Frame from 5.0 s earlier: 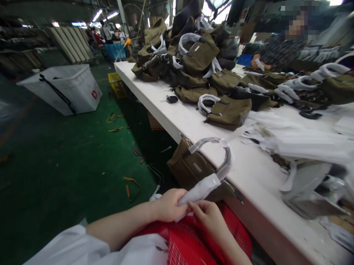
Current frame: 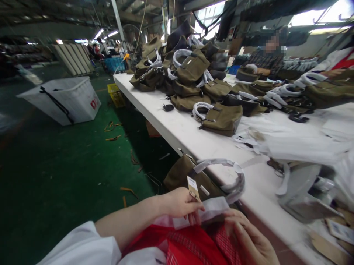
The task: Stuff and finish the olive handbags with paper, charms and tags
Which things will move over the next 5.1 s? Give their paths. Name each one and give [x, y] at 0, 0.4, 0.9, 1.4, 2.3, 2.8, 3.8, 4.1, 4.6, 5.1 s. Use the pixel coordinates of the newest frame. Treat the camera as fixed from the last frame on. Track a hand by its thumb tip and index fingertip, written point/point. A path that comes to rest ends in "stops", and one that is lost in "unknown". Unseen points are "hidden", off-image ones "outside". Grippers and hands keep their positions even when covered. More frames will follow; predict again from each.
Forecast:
olive handbag with wrapped handles: [191, 181] [191, 181] [191, 181] [191, 181] [191, 191] [189, 191] stops
brown paper hang tag with white label: [194, 191] [205, 207] [202, 200] [200, 208] [190, 191] [180, 183] [180, 184] [181, 183] [181, 185] [182, 187]
left hand: [205, 206]/[204, 215] [204, 215]/[200, 229] [214, 229]/[214, 226] [211, 211]/[212, 214] [195, 161]/[194, 165] [188, 161]/[186, 168] [190, 166]/[187, 173] [190, 167]/[187, 173] [190, 169]/[188, 173] [190, 166]/[190, 170]
right hand: [232, 224]/[225, 223] [215, 208]/[207, 211] [216, 220]/[210, 206] [215, 222]/[210, 213] [203, 167]/[199, 170] [191, 171]/[189, 171] [189, 176]/[193, 181] [191, 174]/[192, 180] [191, 173]/[191, 182] [194, 173]/[189, 175]

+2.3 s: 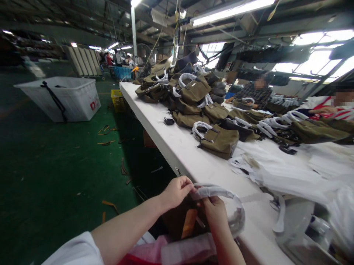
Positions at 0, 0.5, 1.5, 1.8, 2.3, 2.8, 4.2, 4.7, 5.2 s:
olive handbag with wrapped handles: [184, 216] [181, 216] [179, 219] [179, 219] [179, 217] [180, 219] [181, 200] [239, 232] hidden
brown paper hang tag with white label: [189, 222] [181, 216] [180, 220] [181, 219] [181, 220] [182, 222] hidden [246, 227] hidden
left hand: [195, 185]/[193, 189] [188, 185]/[185, 192] [191, 192]/[185, 198] [191, 192]/[186, 198] [190, 194]/[187, 199] [190, 190]/[189, 195] [189, 150]/[185, 146] unknown
right hand: [202, 192]/[197, 194] [190, 195]/[186, 195] [187, 201]/[190, 208] [190, 201]/[190, 207] [189, 198]/[188, 208] [192, 198]/[187, 200] [205, 243]/[206, 245] outside unknown

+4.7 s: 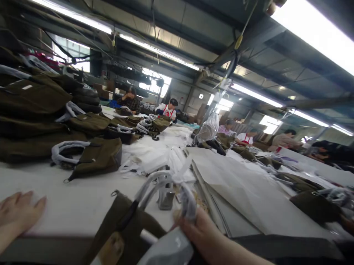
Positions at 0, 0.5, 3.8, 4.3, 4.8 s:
olive handbag with wrapped handles: [98, 157] [98, 157] [49, 149] outside hidden
right hand: [181, 213]/[179, 223] [229, 171]/[225, 175] unknown

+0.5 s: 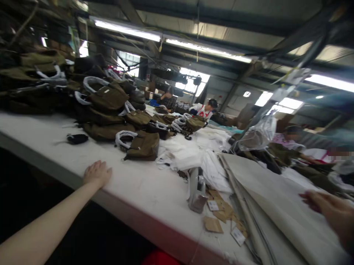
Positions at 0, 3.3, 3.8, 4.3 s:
olive handbag with wrapped handles: [143, 146] [117, 134] [96, 126] outside
left hand: [108, 168]/[103, 163] [105, 130]/[106, 129] outside unknown

